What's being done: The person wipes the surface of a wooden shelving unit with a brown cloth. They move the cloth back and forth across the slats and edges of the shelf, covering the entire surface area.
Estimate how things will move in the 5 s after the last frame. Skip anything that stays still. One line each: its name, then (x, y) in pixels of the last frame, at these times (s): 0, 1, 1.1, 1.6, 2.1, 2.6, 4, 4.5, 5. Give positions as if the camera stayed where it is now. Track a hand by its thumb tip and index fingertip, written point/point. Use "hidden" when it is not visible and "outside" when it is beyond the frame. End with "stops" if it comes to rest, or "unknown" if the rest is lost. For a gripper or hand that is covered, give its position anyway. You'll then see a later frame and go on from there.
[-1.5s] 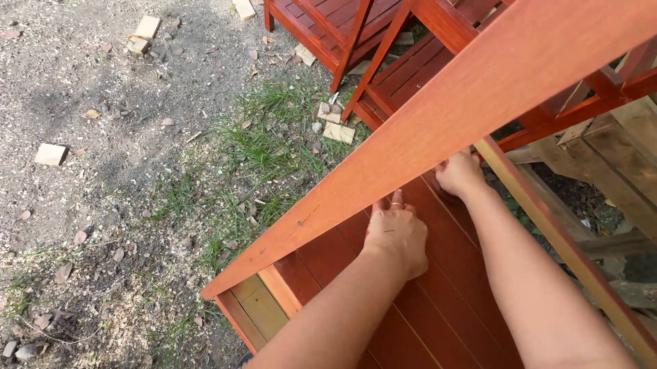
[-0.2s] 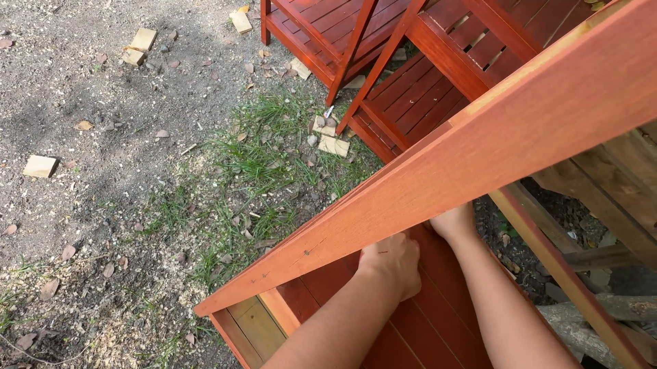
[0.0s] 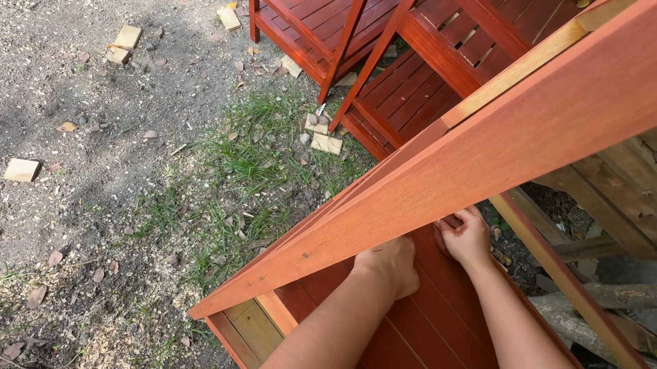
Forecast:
brown cloth: (442, 235) (418, 206) (415, 196) (485, 271) (412, 159) (416, 166) (570, 365) (506, 280) (561, 353)
left hand: (402, 272)/(399, 262) (401, 264)/(397, 242) (399, 263)/(395, 241) (395, 262)/(386, 246) (389, 265)/(393, 231) (395, 263)/(384, 245) (468, 316)/(470, 274) (464, 338)/(465, 287) outside/(500, 325)
right hand: (436, 217)/(440, 203) (408, 177)/(424, 166) (403, 160)/(428, 151) (483, 267)/(490, 257) (409, 156)/(415, 146) (405, 170)/(415, 154) outside/(568, 351) (498, 283)/(504, 268) (555, 357)/(559, 338)

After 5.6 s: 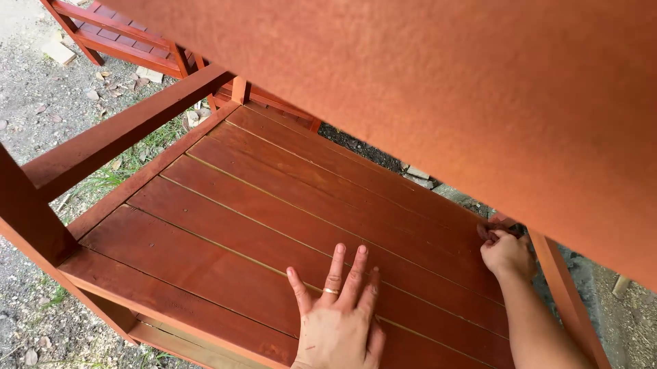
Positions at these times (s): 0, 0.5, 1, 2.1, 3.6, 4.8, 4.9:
brown cloth: (491, 232) (497, 234) (417, 193) (321, 151) (347, 178) (511, 263) (513, 258)
left hand: (375, 329)/(372, 272) (370, 326)/(366, 287) (365, 313)/(351, 263) (230, 245)/(222, 213) (228, 250)/(221, 202) (322, 300)/(308, 253) (323, 301)/(308, 254)
right hand: (490, 243)/(494, 235) (490, 233)/(493, 221) (420, 203)/(414, 188) (311, 141)/(313, 129) (353, 190)/(343, 175) (502, 256)/(508, 243) (502, 257)/(508, 242)

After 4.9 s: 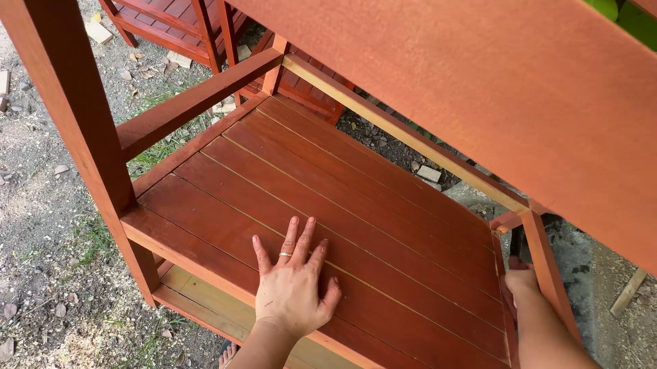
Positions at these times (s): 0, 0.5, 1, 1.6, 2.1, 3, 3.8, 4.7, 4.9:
brown cloth: (515, 265) (383, 188) (254, 128) (309, 159) (404, 221) (414, 220) (248, 151) (451, 274) (477, 289)
left hand: (332, 283)/(321, 240) (340, 282)/(332, 242) (228, 252)/(234, 218) (268, 255)/(277, 225) (356, 294)/(363, 251) (371, 305)/(376, 272) (227, 260)/(229, 229) (329, 284)/(328, 257) (328, 284)/(327, 254)
right hand: (504, 263)/(512, 250) (385, 194)/(384, 170) (243, 136)/(243, 122) (308, 179)/(305, 161) (402, 242)/(400, 223) (413, 229)/(414, 212) (248, 172)/(242, 155) (448, 297)/(448, 275) (470, 307)/(475, 290)

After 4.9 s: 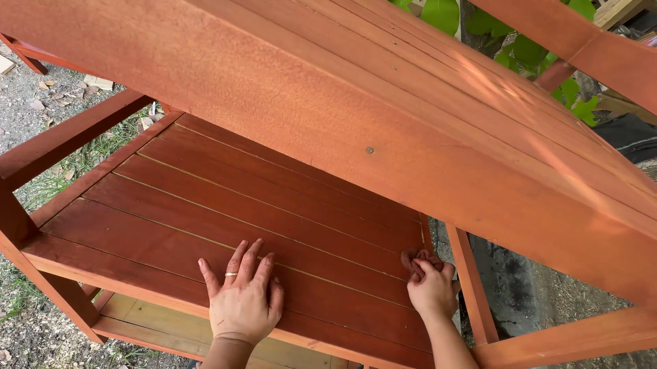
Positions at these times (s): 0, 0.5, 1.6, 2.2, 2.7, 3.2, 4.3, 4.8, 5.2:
brown cloth: (420, 261) (362, 227) (296, 233) (415, 273) (289, 224) (113, 207) (364, 295) (409, 311) (416, 288)
left hand: (273, 282)/(270, 254) (247, 288)/(249, 258) (217, 275)/(224, 244) (262, 270)/(259, 242) (203, 285)/(201, 250) (70, 319)/(70, 281) (276, 295)/(279, 266) (279, 296)/(279, 263) (287, 280)/(283, 247)
right hand: (416, 279)/(419, 263) (360, 238)/(360, 218) (298, 258)/(289, 236) (410, 295)/(412, 276) (290, 240)/(286, 221) (97, 236)/(101, 204) (361, 321)/(362, 293) (402, 333)/(405, 307) (414, 310)/(416, 287)

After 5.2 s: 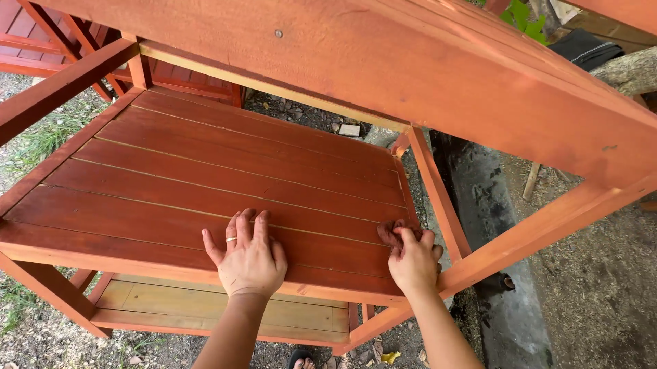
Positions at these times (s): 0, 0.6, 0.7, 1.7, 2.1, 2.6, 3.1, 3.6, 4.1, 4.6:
brown cloth: (397, 234) (252, 212) (216, 208) (314, 228) (204, 239) (81, 206) (215, 252) (203, 248) (197, 230) (233, 232)
left hand: (271, 241)/(262, 211) (215, 247)/(199, 217) (184, 250)/(165, 222) (246, 228)/(233, 199) (150, 301)/(126, 280) (88, 308)/(55, 286) (176, 234)/(174, 204) (189, 212)/(188, 184) (175, 174)/(178, 142) (194, 162)/(187, 132)
right hand: (398, 253)/(398, 232) (253, 235)/(250, 207) (218, 229)/(212, 199) (322, 248)/(315, 222) (218, 253)/(202, 224) (85, 226)/(67, 204) (215, 274)/(203, 250) (200, 276)/(183, 252) (209, 249)/(182, 239) (241, 246)/(220, 239)

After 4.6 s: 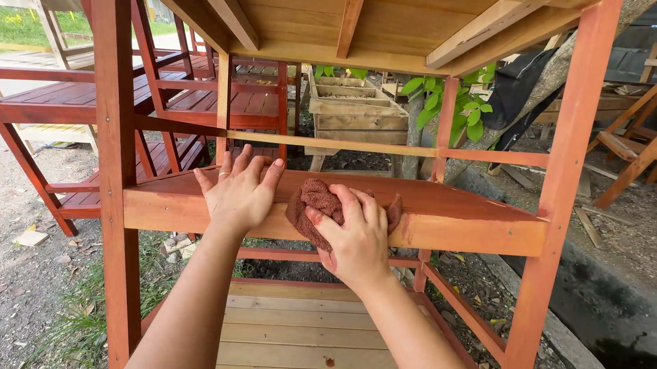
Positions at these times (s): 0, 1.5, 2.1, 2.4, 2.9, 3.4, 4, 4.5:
brown cloth: (319, 210) (446, 222) (487, 244) (523, 254) (514, 265) (525, 257) (319, 222) (496, 244)
left hand: (278, 166)/(267, 161) (373, 210)/(368, 179) (377, 213)/(370, 181) (377, 213)/(370, 180) (379, 215)/(372, 183) (384, 216)/(377, 182) (265, 247)/(256, 221) (306, 252)/(300, 227)
right hand: (325, 239)/(309, 211) (428, 243)/(435, 216) (467, 258)/(487, 235) (503, 263)/(528, 244) (498, 266)/(528, 249) (506, 257)/(535, 242) (310, 262)/(313, 228) (477, 261)/(486, 236)

